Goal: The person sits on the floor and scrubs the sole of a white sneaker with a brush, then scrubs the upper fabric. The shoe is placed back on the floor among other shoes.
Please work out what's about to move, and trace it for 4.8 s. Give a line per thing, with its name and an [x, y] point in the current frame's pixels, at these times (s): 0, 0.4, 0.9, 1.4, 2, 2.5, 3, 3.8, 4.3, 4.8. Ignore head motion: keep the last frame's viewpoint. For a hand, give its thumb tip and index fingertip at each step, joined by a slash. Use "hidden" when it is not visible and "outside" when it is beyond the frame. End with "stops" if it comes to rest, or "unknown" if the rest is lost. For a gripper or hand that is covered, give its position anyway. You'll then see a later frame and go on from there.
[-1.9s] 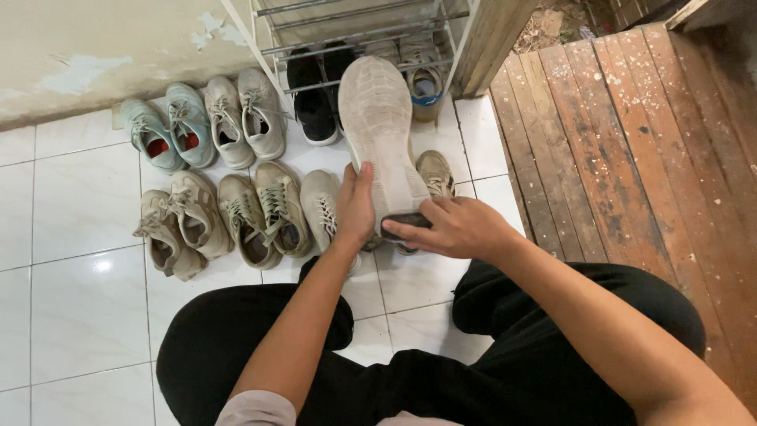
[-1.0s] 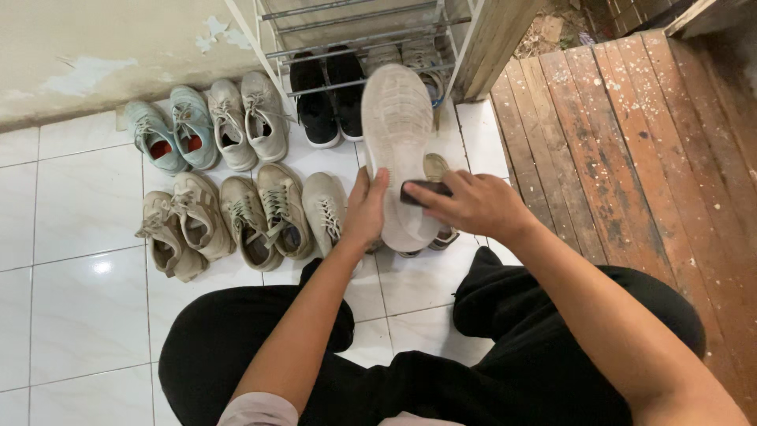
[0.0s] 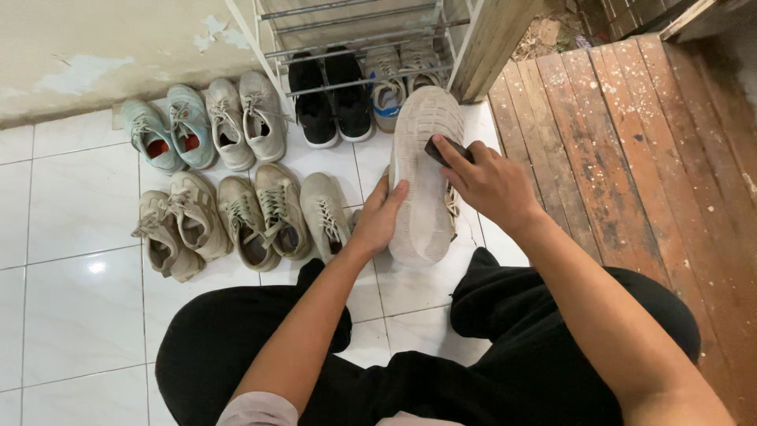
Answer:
white sneaker: [422, 174] [376, 152] [404, 165] [379, 151] [368, 151] [368, 147] [371, 148] [373, 147] [416, 163] [421, 169]
small black scrub brush: [450, 151] [422, 221] [440, 173] [425, 201] [413, 215] [405, 229] [414, 215] [403, 239] [442, 172] [430, 197]
left hand: [404, 182]/[403, 168] [357, 160]/[365, 159] [382, 172]/[389, 167] [361, 160]/[370, 163] [349, 159]/[357, 158] [351, 160]/[357, 158] [355, 161]/[360, 159] [356, 159]/[363, 156] [395, 177]/[394, 168] [397, 186]/[400, 176]
right hand: [444, 175]/[437, 141] [426, 241]/[399, 217] [435, 192]/[425, 160] [423, 221]/[406, 192] [412, 239]/[392, 209] [402, 252]/[383, 222] [409, 238]/[393, 207] [400, 258]/[378, 237] [435, 193]/[426, 157] [429, 218]/[409, 193]

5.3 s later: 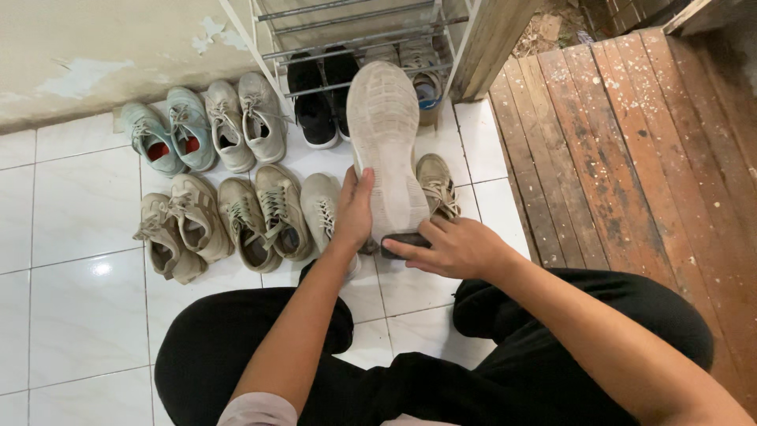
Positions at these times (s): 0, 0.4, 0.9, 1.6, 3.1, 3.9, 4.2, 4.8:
white sneaker: [388, 148] [418, 171] [363, 151] [373, 151] [363, 147] [369, 148] stops
small black scrub brush: [408, 245] [448, 164] [423, 214] [414, 225] [404, 200] [417, 174] [409, 197] [421, 168]
left hand: [367, 170]/[374, 162] [394, 185]/[399, 173] [342, 163]/[353, 158] [356, 166]/[364, 163] [346, 158]/[355, 159] [353, 162]/[362, 157] stops
right hand: [409, 263]/[384, 245] [442, 186]/[431, 151] [421, 235]/[402, 208] [412, 247]/[392, 222] [405, 222]/[383, 196] [416, 193]/[398, 165] [410, 218]/[390, 188] [419, 187]/[408, 150]

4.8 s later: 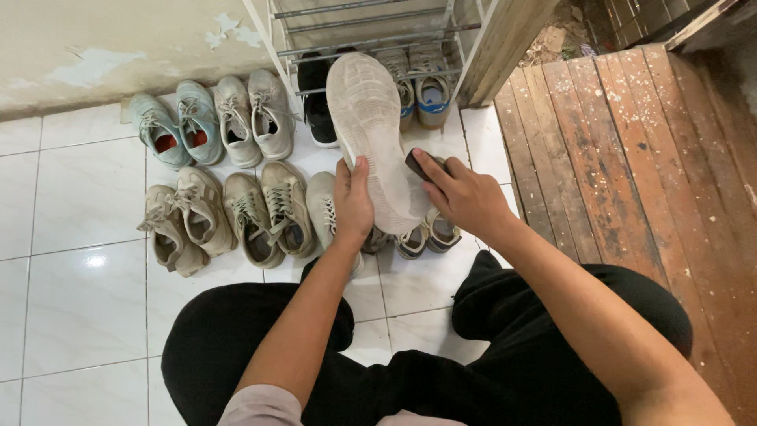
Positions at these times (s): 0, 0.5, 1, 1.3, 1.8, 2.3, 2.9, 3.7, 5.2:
white sneaker: [375, 141] [385, 142] [393, 143] [422, 165] [393, 149] [422, 163] [425, 169] [431, 179] [426, 176]
small black scrub brush: [427, 168] [419, 192] [412, 233] [444, 163] [413, 232] [451, 172] [459, 162] [459, 169] [447, 190]
left hand: [361, 159]/[365, 153] [369, 164]/[374, 155] [375, 165]/[380, 154] [403, 184]/[401, 171] [375, 168]/[380, 159] [402, 184]/[400, 169] [405, 186]/[404, 173] [412, 191]/[413, 178] [408, 190]/[405, 177]
right hand: [424, 187]/[416, 150] [419, 211]/[397, 187] [415, 252]/[388, 236] [439, 184]/[425, 154] [414, 247]/[388, 232] [445, 193]/[434, 161] [452, 184]/[443, 148] [454, 190]/[443, 155] [445, 209]/[428, 181]

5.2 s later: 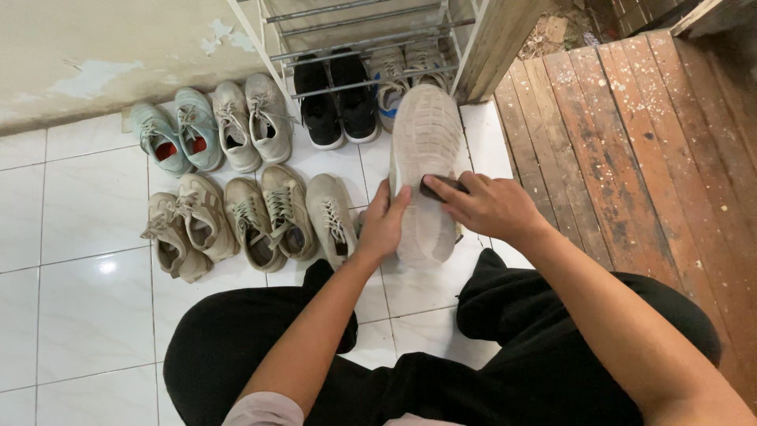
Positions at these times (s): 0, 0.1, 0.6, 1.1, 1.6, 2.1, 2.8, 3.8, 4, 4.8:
white sneaker: [425, 174] [428, 177] [402, 163] [417, 169] [424, 176] [386, 158] [395, 162] [393, 156] [418, 170] [428, 176]
small black scrub brush: [446, 188] [453, 177] [431, 229] [442, 197] [450, 181] [424, 235] [434, 209] [446, 197] [453, 181] [450, 174]
left hand: [407, 189]/[404, 176] [411, 191]/[411, 176] [384, 176]/[388, 169] [398, 182]/[397, 172] [402, 189]/[402, 177] [368, 170]/[375, 167] [377, 174]/[381, 167] [367, 168]/[384, 164] [389, 177]/[404, 174] [407, 186]/[408, 173]
right hand: [445, 208]/[426, 180] [450, 197]/[437, 163] [431, 248]/[406, 229] [440, 219]/[422, 188] [445, 202]/[430, 173] [433, 255]/[403, 235] [434, 231]/[416, 200] [446, 218]/[428, 189] [449, 198]/[435, 170] [444, 194]/[433, 162]

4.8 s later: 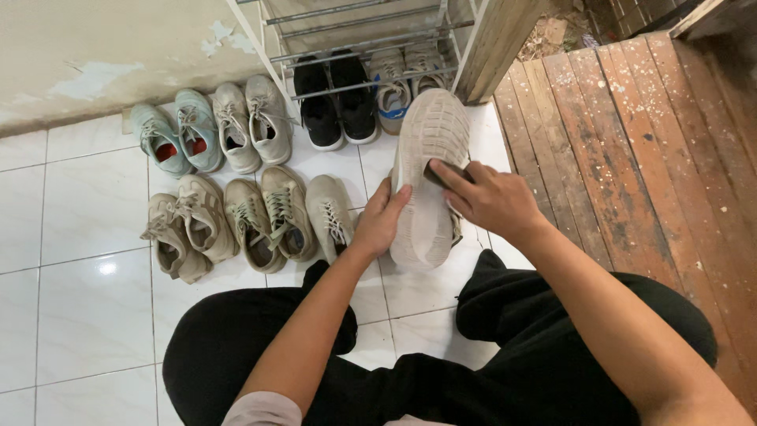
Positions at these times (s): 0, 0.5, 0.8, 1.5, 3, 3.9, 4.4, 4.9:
white sneaker: [427, 178] [405, 164] [429, 181] [416, 171] [383, 158] [444, 175] [419, 195] [406, 201]
small black scrub brush: [450, 175] [423, 236] [446, 181] [435, 200] [427, 239] [490, 168] [466, 174] [425, 209]
left hand: [407, 187]/[408, 175] [386, 176]/[388, 166] [411, 192]/[408, 175] [397, 185]/[397, 174] [365, 170]/[374, 167] [421, 203]/[408, 183] [394, 177]/[398, 172] [379, 171]/[383, 173]
right hand: [443, 195]/[432, 163] [427, 256]/[400, 238] [442, 203]/[427, 172] [435, 218]/[414, 196] [429, 259]/[403, 239] [466, 168]/[459, 162] [448, 183]/[453, 185] [422, 229]/[410, 192]

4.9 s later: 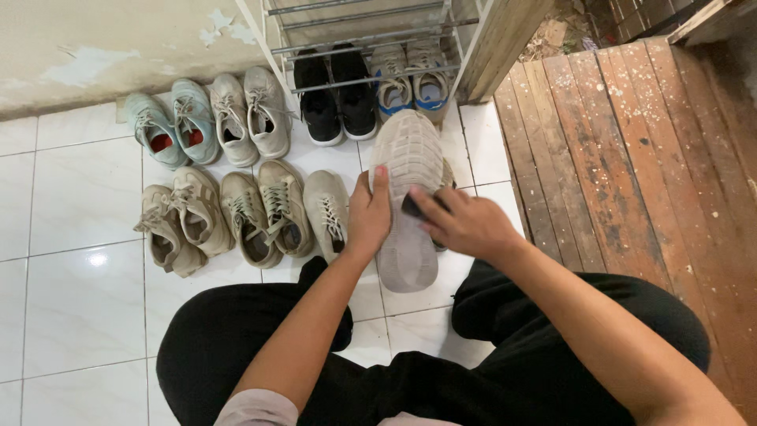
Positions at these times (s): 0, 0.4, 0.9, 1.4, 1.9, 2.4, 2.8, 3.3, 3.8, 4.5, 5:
white sneaker: [407, 199] [409, 201] [406, 206] [410, 211] [401, 210] [412, 217] [400, 203] [412, 218] [414, 217] [405, 214] [406, 220]
small black scrub brush: [426, 207] [437, 187] [436, 191] [452, 167] [415, 223] [465, 151] [408, 237] [458, 155] [436, 180] [421, 217] [421, 198]
left hand: [381, 168]/[384, 170] [379, 169]/[388, 174] [379, 167]/[386, 178] [391, 172]/[395, 182] [372, 168]/[381, 180] [395, 176]/[396, 189] [368, 164]/[381, 178] [396, 175]/[397, 185] [390, 174]/[396, 184] [381, 170]/[386, 186] [381, 171]/[390, 180]
right hand: [422, 228]/[412, 190] [434, 207]/[414, 181] [431, 213]/[415, 183] [442, 183]/[429, 160] [416, 241]/[391, 222] [452, 169]/[444, 138] [412, 248]/[383, 236] [444, 176]/[442, 139] [434, 199]/[414, 173] [425, 227]/[397, 214] [415, 218]/[400, 188]

